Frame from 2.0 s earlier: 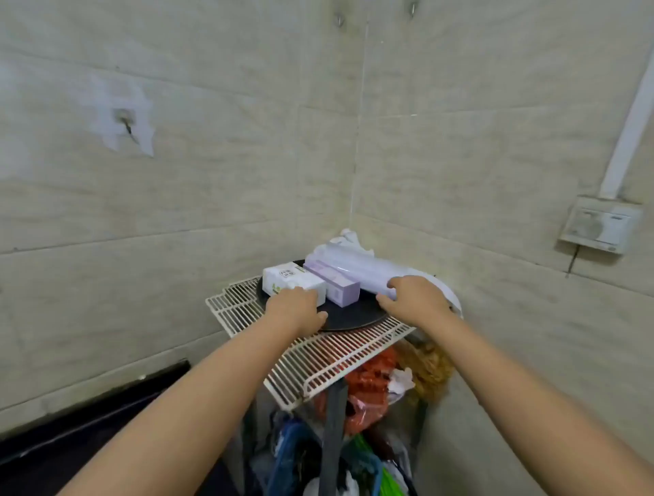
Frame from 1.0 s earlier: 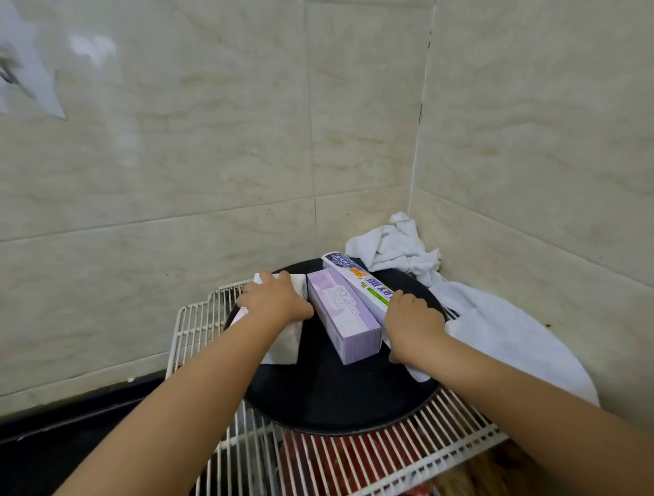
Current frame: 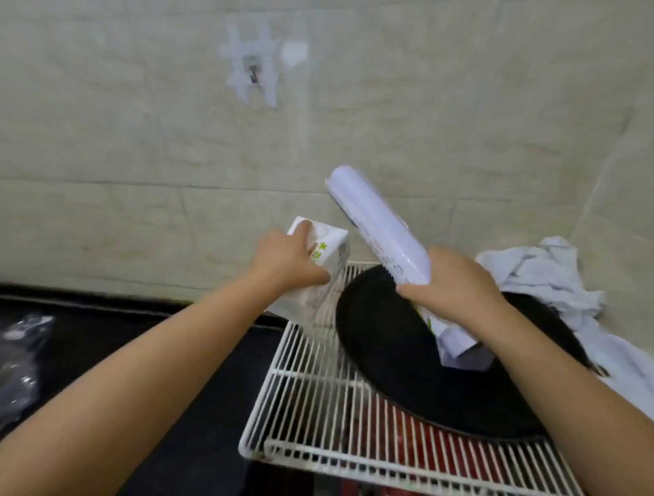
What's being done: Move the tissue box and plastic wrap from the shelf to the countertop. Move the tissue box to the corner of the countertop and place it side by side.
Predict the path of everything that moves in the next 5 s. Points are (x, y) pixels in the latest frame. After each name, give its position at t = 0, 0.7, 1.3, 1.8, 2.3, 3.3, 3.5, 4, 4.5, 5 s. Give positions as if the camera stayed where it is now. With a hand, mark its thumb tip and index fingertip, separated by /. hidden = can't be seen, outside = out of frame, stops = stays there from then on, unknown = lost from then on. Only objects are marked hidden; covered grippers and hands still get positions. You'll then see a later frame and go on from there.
full white tissue pack: (312, 268) outside (2, 431) (75, 394) (62, 399) hidden hidden (66, 389) stops
thick plastic wrap roll: (396, 251) outside (110, 405) (137, 401) (110, 402) (121, 404) stops
white paper packaging sleeve: (393, 248) outside (114, 405) (140, 402) (128, 397) (143, 400) stops
purple cardboard box: (465, 350) hidden hidden hidden hidden (436, 321) (445, 317) (399, 275) (52, 418) outside
left hand: (323, 274)/(306, 224) outside outside (77, 391)/(72, 365) (54, 374)/(67, 362) (325, 336)/(324, 313) (345, 307)/(344, 284) (313, 313)/(304, 293) outside outside
right hand: (395, 285)/(416, 275) outside (73, 432)/(104, 420) (98, 425)/(127, 412) (78, 402)/(122, 373) (425, 350)/(453, 344) (423, 334)/(463, 323) (392, 297)/(424, 271) (22, 476)/(53, 407) outside

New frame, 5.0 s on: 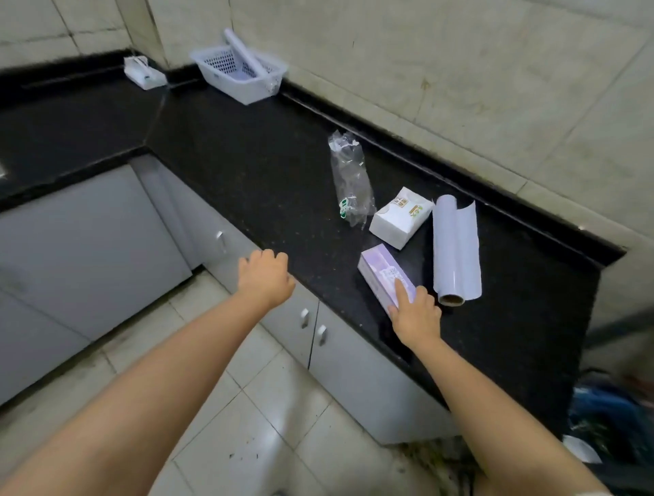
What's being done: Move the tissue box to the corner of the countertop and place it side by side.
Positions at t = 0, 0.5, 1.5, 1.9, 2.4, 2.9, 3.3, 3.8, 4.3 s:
full white tissue pack: (402, 217) (403, 214) (301, 159) (197, 142) (180, 98) (181, 99) (160, 90) (142, 72) (146, 72)
opened flatter white tissue pack: (145, 73) (145, 73) (145, 73) (145, 73) (145, 73) (146, 74) (114, 72) (113, 73) (107, 63)
left hand: (289, 270)/(278, 261) (335, 213)/(329, 201) (249, 153)/(249, 140) (118, 131)/(118, 123) (121, 91)/(118, 81) (146, 84)/(155, 80) (97, 84)/(102, 76) (108, 90)/(110, 84) (106, 72)/(118, 67)
right hand: (391, 304)/(400, 277) (380, 210)/(404, 212) (279, 145)/(303, 130) (168, 129)/(188, 116) (161, 85)/(178, 75) (167, 87)/(181, 77) (146, 79)/(160, 70) (131, 68)/(140, 61) (140, 59)/(145, 54)

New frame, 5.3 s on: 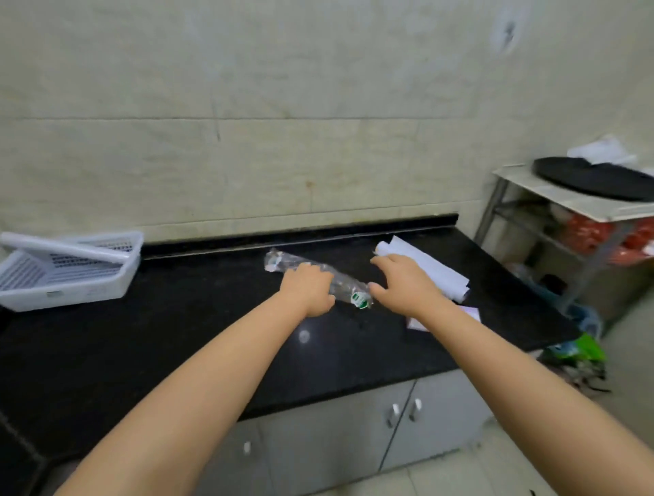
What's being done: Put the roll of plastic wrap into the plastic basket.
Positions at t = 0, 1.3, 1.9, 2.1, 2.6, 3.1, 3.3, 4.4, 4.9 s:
thick plastic wrap roll: (424, 272) (420, 264) (420, 258) (382, 255) (229, 315) (124, 350) (100, 352) (82, 252) (81, 206)
white paper packaging sleeve: (431, 266) (422, 265) (413, 266) (373, 263) (224, 320) (133, 354) (111, 359) (118, 360) (118, 360)
left hand: (331, 293)/(323, 280) (403, 279)/(396, 272) (377, 274)/(365, 267) (358, 274)/(343, 268) (180, 371)/(158, 362) (30, 447)/(12, 442) (12, 431)/outside (1, 294)/outside (47, 254)/(56, 234)
right hand: (368, 284)/(372, 261) (431, 287)/(432, 257) (422, 275)/(425, 261) (388, 271)/(388, 256) (241, 333)/(243, 309) (156, 362)/(154, 340) (133, 361)/(130, 339) (90, 268)/(97, 251) (84, 219)/(94, 206)

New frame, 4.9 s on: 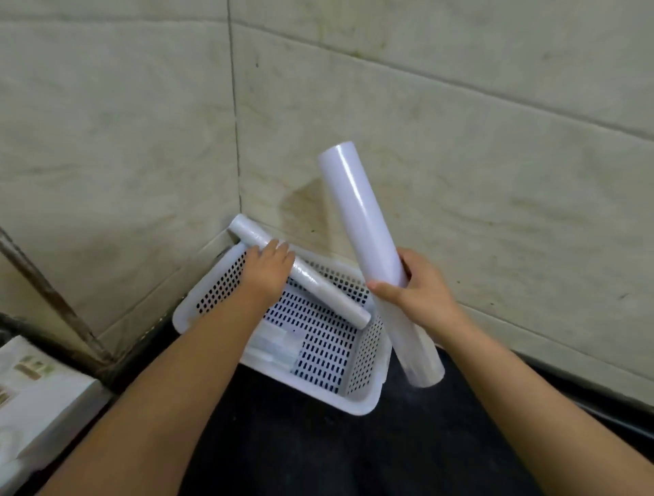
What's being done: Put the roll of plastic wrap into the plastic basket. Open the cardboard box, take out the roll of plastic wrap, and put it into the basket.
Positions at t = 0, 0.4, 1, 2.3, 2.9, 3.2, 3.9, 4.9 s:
thick plastic wrap roll: (381, 266) (366, 220) (301, 274) (311, 287) stops
thin plastic wrap roll: (300, 271) (290, 296) (276, 289) (291, 304) stops
left hand: (273, 274)/(291, 243) (251, 319)/(268, 299) (259, 316)/(268, 301) (332, 449)/(307, 429) outside outside outside unknown
right hand: (364, 279)/(379, 248) (355, 245)/(367, 218) (296, 283)/(302, 251) (420, 439)/(409, 397) outside unknown

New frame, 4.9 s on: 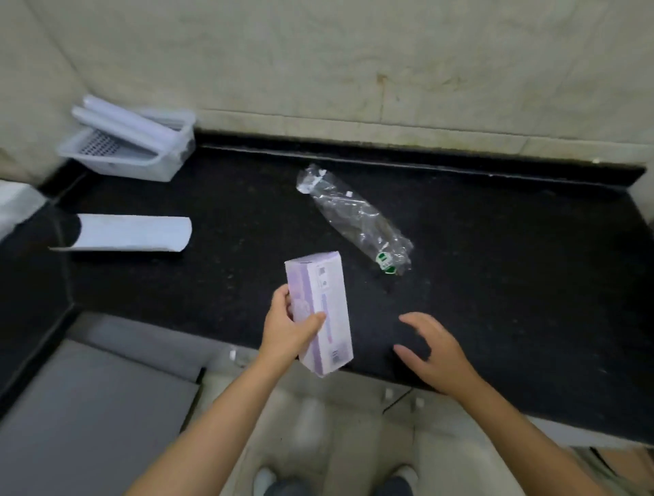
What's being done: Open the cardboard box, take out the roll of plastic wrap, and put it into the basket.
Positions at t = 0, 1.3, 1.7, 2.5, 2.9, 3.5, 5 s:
purple cardboard box: (320, 312) (23, 293) (12, 288) (4, 288) outside outside outside
short white plastic roll: hidden hidden hidden hidden hidden (3, 266) (13, 277)
left hand: (320, 314)/(300, 285) (4, 332)/(4, 303) outside outside outside outside outside
right hand: (394, 348)/(396, 320) (31, 275)/(45, 266) (26, 279)/(25, 271) (52, 264)/(37, 264) (13, 264)/(11, 252) (4, 269)/(14, 274) outside/(27, 279)

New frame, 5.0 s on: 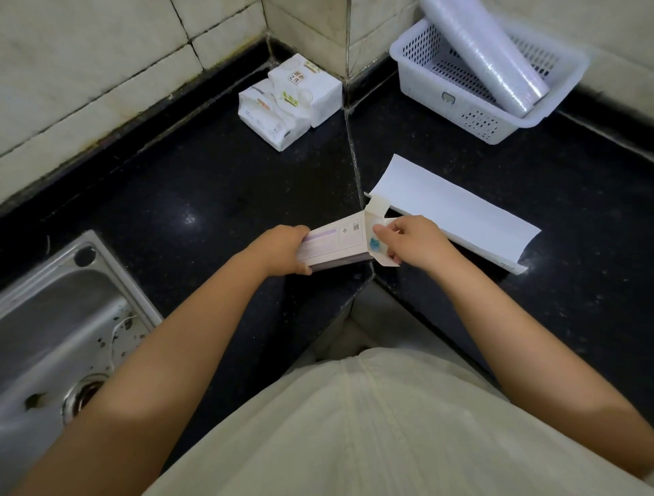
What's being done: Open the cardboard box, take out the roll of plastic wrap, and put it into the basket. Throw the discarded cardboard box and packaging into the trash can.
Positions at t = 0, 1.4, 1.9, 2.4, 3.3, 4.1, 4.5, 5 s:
purple cardboard box: (337, 242) (305, 223) (311, 217) stops
short white plastic roll: (376, 243) (400, 185) (539, 83) (548, 41) (539, 56) (447, 87) (452, 99) (468, 76)
left hand: (310, 271)/(306, 242) (270, 236)/(268, 213) (386, 141)/(377, 129) (440, 67)/(442, 64) (445, 104)/(439, 97) (440, 53)/(434, 68) (441, 82)/(444, 82) (450, 74)/(453, 68)
right hand: (372, 222)/(382, 249) (438, 189)/(446, 183) (575, 100)/(590, 86) (574, 55)/(589, 49) (560, 69)/(572, 60) (464, 96)/(478, 88) (467, 112)/(473, 104) (490, 90)/(481, 104)

